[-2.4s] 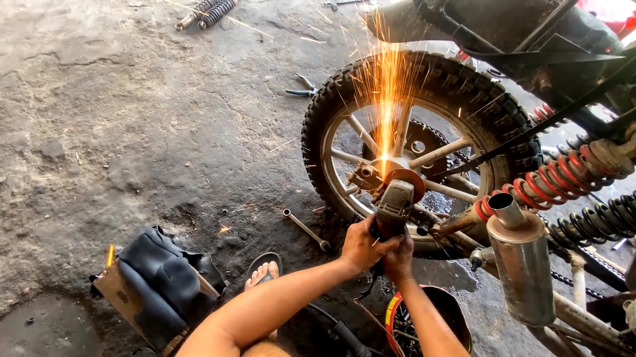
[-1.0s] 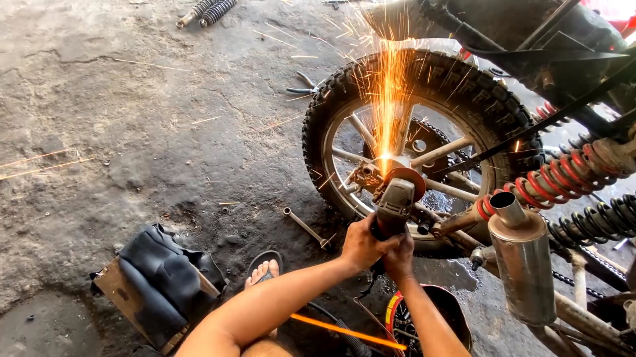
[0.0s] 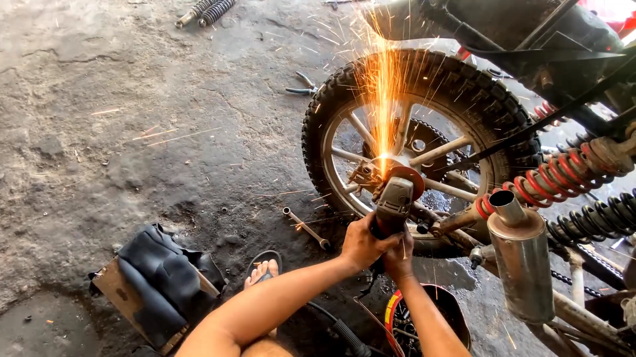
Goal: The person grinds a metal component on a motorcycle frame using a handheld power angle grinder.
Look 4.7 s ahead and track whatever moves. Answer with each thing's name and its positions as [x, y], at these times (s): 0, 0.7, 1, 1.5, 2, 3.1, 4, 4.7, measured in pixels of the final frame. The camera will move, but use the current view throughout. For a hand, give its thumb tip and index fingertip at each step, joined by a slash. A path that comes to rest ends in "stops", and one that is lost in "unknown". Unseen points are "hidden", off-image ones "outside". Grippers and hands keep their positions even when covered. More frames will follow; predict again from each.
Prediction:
left hand: [401, 238]/[387, 214] [398, 238]/[385, 216] [415, 256]/[405, 226] [408, 260]/[391, 235] [403, 254]/[392, 231] [405, 258]/[395, 233] [372, 193]/[373, 200] [343, 204]/[337, 210]
right hand: [380, 233]/[384, 220] [377, 233]/[384, 221] [389, 246]/[402, 232] [380, 256]/[388, 240] [374, 252]/[376, 241] [376, 254]/[380, 242] [372, 349]/[397, 313] unknown

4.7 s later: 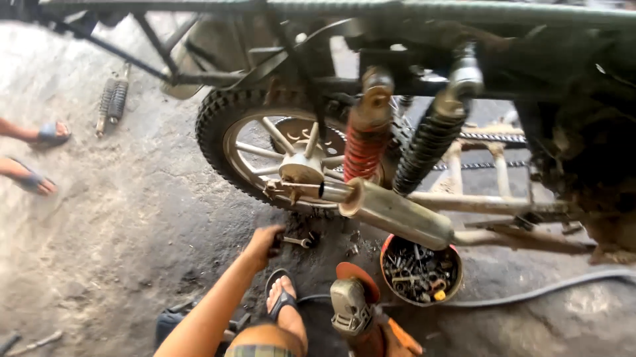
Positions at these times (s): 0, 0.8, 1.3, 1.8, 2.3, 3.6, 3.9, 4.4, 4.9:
left hand: [283, 229]/[282, 236] outside outside outside [279, 349]/[278, 342] [278, 345]/[279, 335] [279, 347]/[280, 334] outside outside

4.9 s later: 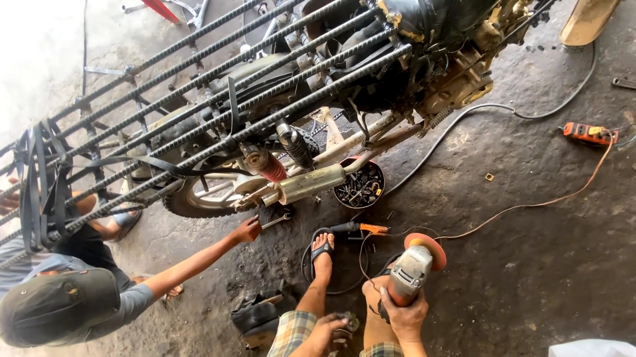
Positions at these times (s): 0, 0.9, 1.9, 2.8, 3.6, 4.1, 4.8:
left hand: [343, 319]/[348, 317] [341, 317]/[348, 314] [341, 316]/[348, 312] [367, 301]/[369, 292] [207, 284]/[205, 282] [316, 315]/[316, 309] [326, 321]/[336, 318]
right hand: [382, 289]/[404, 278] [394, 296]/[416, 285] [392, 293]/[415, 284] [393, 287]/[414, 275] [394, 289]/[417, 277] [384, 292]/[407, 279] [387, 297]/[409, 282]

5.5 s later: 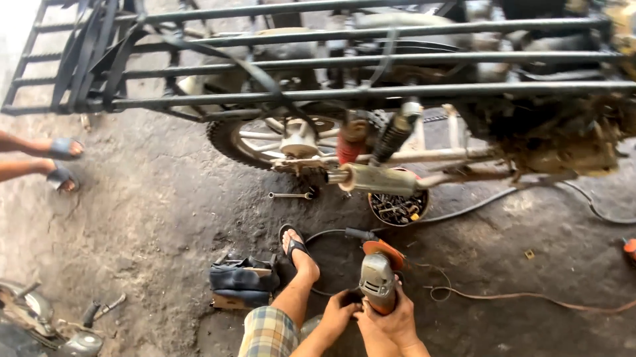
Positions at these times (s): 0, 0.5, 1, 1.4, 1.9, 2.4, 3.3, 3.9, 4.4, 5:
left hand: [357, 306]/[361, 297] [329, 217]/[332, 209] [346, 201]/[334, 195] [350, 202]/[339, 195] stops
right hand: [365, 302]/[384, 280] [334, 223]/[341, 207] [343, 204]/[342, 194] [345, 203]/[343, 193] stops

